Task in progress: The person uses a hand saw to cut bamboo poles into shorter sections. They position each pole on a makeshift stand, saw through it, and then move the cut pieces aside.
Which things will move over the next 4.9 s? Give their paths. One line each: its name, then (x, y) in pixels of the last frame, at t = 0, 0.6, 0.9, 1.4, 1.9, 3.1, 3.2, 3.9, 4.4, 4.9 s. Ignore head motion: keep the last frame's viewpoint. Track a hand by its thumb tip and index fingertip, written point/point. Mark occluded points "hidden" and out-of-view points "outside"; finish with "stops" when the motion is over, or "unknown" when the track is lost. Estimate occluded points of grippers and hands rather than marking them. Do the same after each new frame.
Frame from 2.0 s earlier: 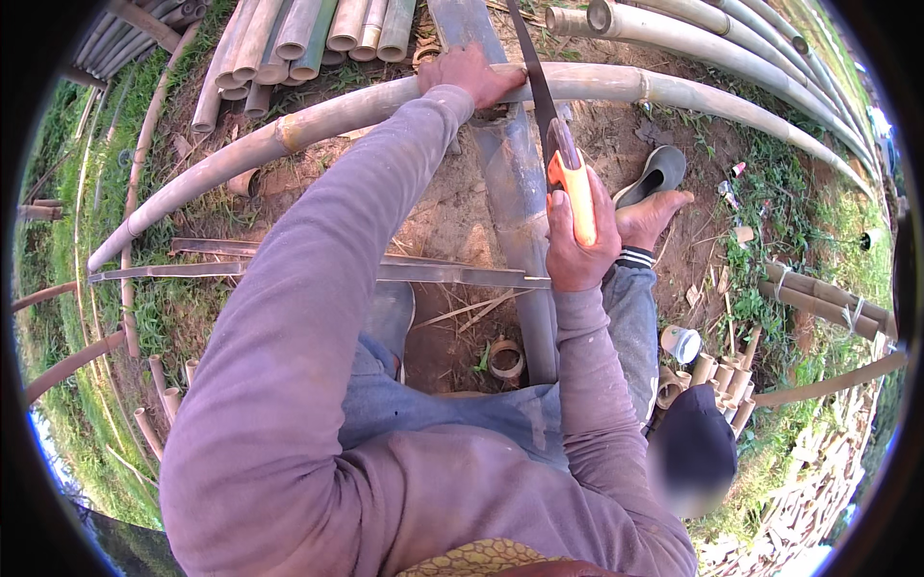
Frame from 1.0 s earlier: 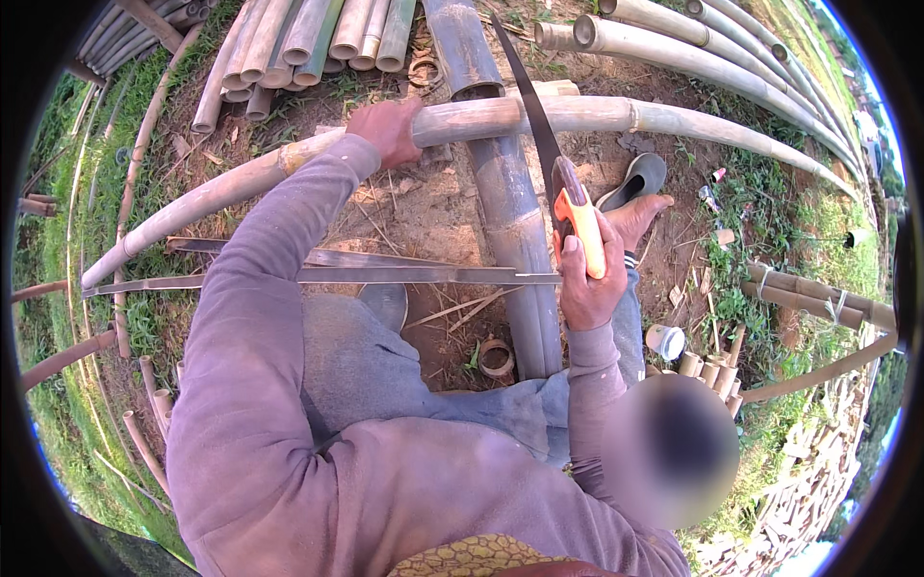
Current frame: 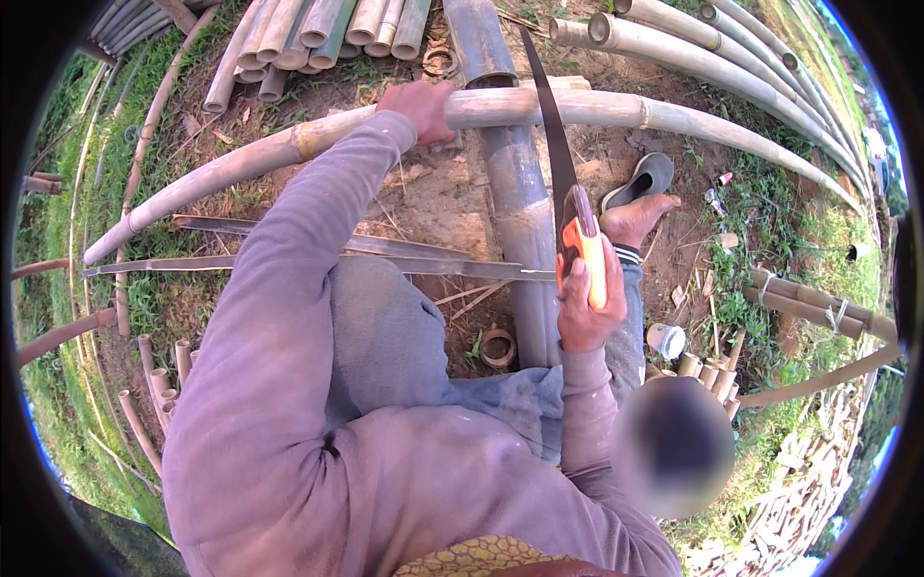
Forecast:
hand saw with orange handle: (569, 202) (568, 157) (567, 243) (565, 190) (561, 143) (583, 280) (578, 195) (553, 92) (561, 117) (563, 160)
left hand: (445, 132)/(440, 98) (448, 132)/(442, 97) (443, 133)/(439, 98) (443, 129)/(439, 96) (443, 132)/(439, 95) (455, 140)/(451, 105) (458, 143)/(456, 103) (456, 134)/(452, 101) (458, 136)/(453, 101) (461, 138)/(460, 99)
right hand: (580, 260)/(602, 235) (577, 216)/(594, 195) (573, 308)/(597, 280) (575, 255)/(594, 230) (571, 191)/(589, 169) (585, 337)/(590, 328) (590, 251)/(591, 249) (563, 133)/(574, 137) (565, 165)/(578, 165) (573, 221)/(584, 221)

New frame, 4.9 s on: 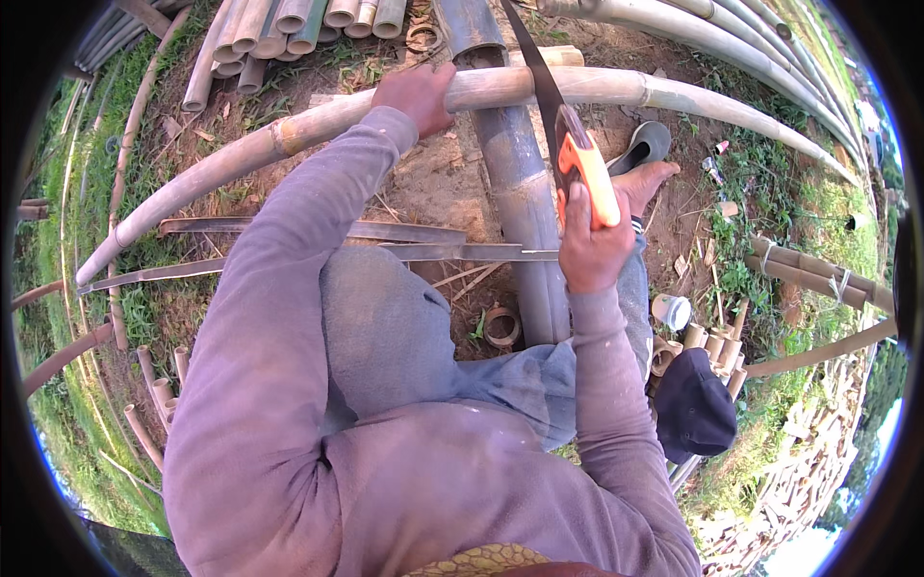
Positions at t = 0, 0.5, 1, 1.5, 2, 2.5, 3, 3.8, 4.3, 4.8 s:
hand saw with orange handle: (564, 130) (580, 209) (555, 121) (567, 108) (581, 197) (575, 147) (570, 112) (583, 247) (579, 244) (573, 202)
thick pale bamboo pole: (282, 137) (286, 135) (275, 146) (263, 146) (283, 135) stops
right hand: (578, 193)/(589, 193) (581, 266)/(588, 264) (563, 181)/(574, 174) (578, 156)/(600, 131) (591, 264)/(610, 236) (585, 208)/(606, 183) (579, 167)/(597, 145) (585, 313)/(607, 282) (585, 307)/(609, 278) (577, 268)/(600, 239)

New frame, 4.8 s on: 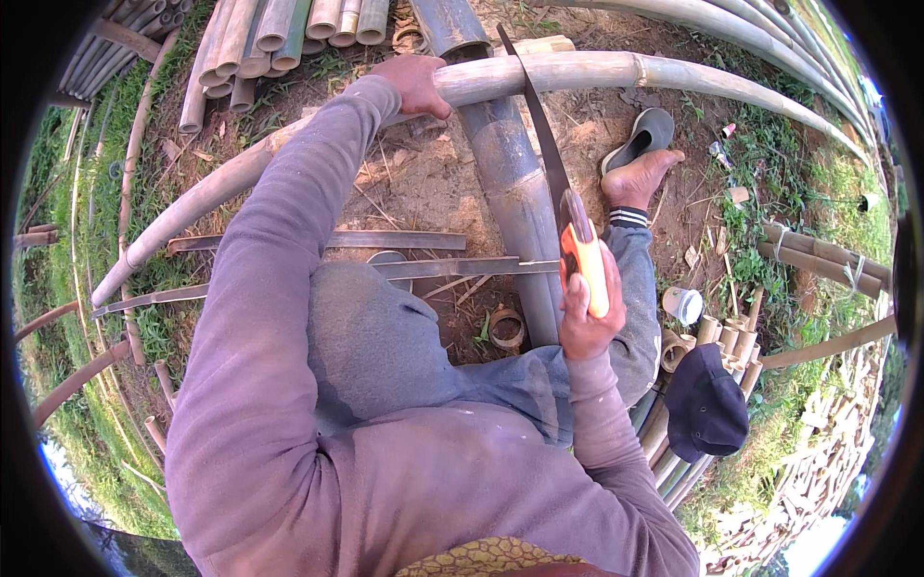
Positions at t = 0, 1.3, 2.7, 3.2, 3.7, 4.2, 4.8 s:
hand saw with orange handle: (566, 202) (536, 171) (548, 186) (548, 151) (557, 153) (549, 282) (541, 184)
thick pale bamboo pole: (267, 153) (270, 152) (271, 153) (270, 153) (276, 147) (251, 202) (280, 203)
left hand: (439, 112)/(441, 68) (443, 114)/(441, 69) (441, 114)/(440, 68) (441, 115)/(440, 72) (444, 116)/(441, 73) (376, 145)/(330, 98) (218, 203)/(227, 202)
right hand: (573, 272)/(598, 239) (569, 232)/(593, 203) (572, 236)/(592, 208) (564, 202)/(584, 174) (569, 199)/(586, 175) (560, 235)/(587, 202) (587, 202)/(603, 147)

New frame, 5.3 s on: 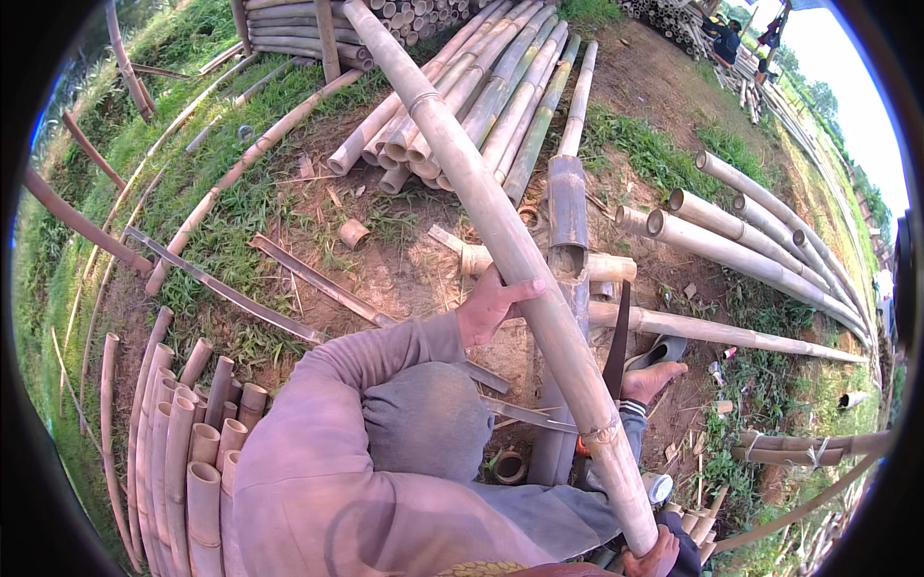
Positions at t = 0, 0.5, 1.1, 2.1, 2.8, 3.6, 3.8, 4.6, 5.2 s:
hand saw with orange handle: (616, 353) (616, 353) (616, 353) (616, 353) (635, 370) (662, 418) (641, 414) (642, 392) (642, 392)
thick pale bamboo pole: (513, 252) (506, 201) (439, 108) (422, 93) stops
long tapering bamboo pole: (722, 333) (722, 333) (722, 333) (722, 333) (702, 327) (710, 311) (667, 319) (563, 333) (497, 256)
left hand: (540, 277)/(534, 262) (483, 135)/(476, 136) (415, 176)/(391, 160) (389, 118)/(384, 127) (581, 323)/(585, 300) (592, 305)/(608, 272) (454, 308)/(481, 270) (212, 267)/(217, 247) (243, 199)/(253, 201)
right hand: (625, 549)/(661, 521) (499, 391)/(500, 368) (453, 283)/(456, 272) (486, 444)/(502, 422) (588, 418)/(610, 414) (641, 434)/(637, 431) (634, 427)/(626, 425) (671, 329)/(666, 324) (605, 273)/(579, 278)

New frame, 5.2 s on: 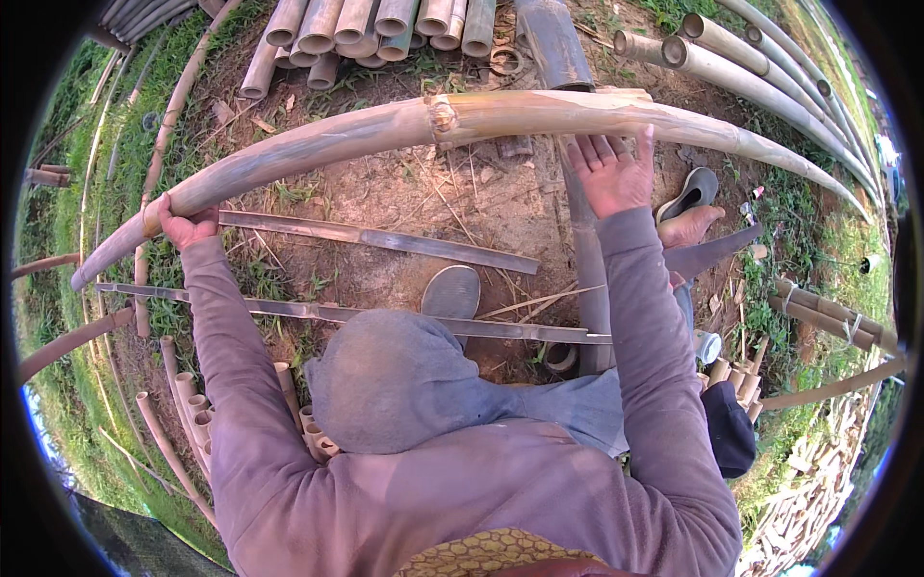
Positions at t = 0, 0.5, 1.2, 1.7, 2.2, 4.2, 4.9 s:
hand saw with orange handle: (693, 260) (693, 260) (682, 267) (679, 264) (676, 269) (645, 163) (645, 163)
long tapering bamboo pole: (484, 115) (439, 111) (528, 83) stops
long thin bamboo measuring strip: (329, 313) (329, 313) (329, 313) (329, 313) (329, 313) (244, 209) (270, 171)
left hand: (168, 193)/(181, 184) (207, 160)/(212, 162) (262, 162)/(264, 162) (328, 163)/(325, 162) (327, 180)/(324, 179) (348, 196)/(336, 194) (361, 165)/(348, 161)
right hand: (636, 122)/(597, 126) (532, 231)/(538, 217) (665, 279)/(693, 286) (646, 282)/(670, 292) (655, 287)/(679, 293) (596, 228)/(595, 195) (607, 197)/(607, 165)

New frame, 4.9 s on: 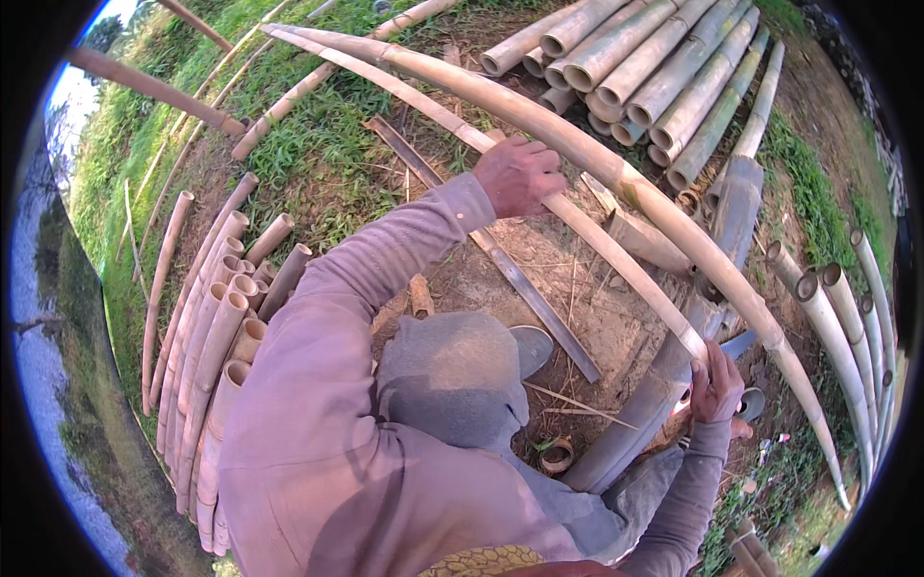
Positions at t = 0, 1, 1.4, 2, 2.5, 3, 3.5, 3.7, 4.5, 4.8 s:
hand saw with orange handle: (733, 348) (733, 348) (698, 361) (714, 447) (688, 476) (689, 477) (684, 470) stops
long tapering bamboo pole: (628, 180) (706, 262) (716, 279) (727, 302) (725, 296) (724, 296) (726, 295) (727, 294) stops
long thin bamboo measuring strip: (488, 144) (608, 167) (606, 171) (613, 180) (606, 174) (609, 172) (612, 173) (608, 171) (603, 169) (598, 163)
left hand: (548, 200)/(544, 190) (650, 230)/(676, 212) (650, 236)/(677, 215) (663, 264)/(691, 235) (663, 262)/(691, 234) (664, 263)/(695, 236) (665, 263)/(694, 237) (666, 261)/(694, 236) (665, 260)/(692, 234) (671, 267)/(693, 232)
right hand: (694, 362)/(711, 338) (728, 357)/(747, 363) (671, 389)/(669, 403) (685, 473)/(688, 470) (631, 518)/(652, 517) (643, 519)/(656, 514) (633, 513)/(648, 511) (636, 513)/(650, 511) stops

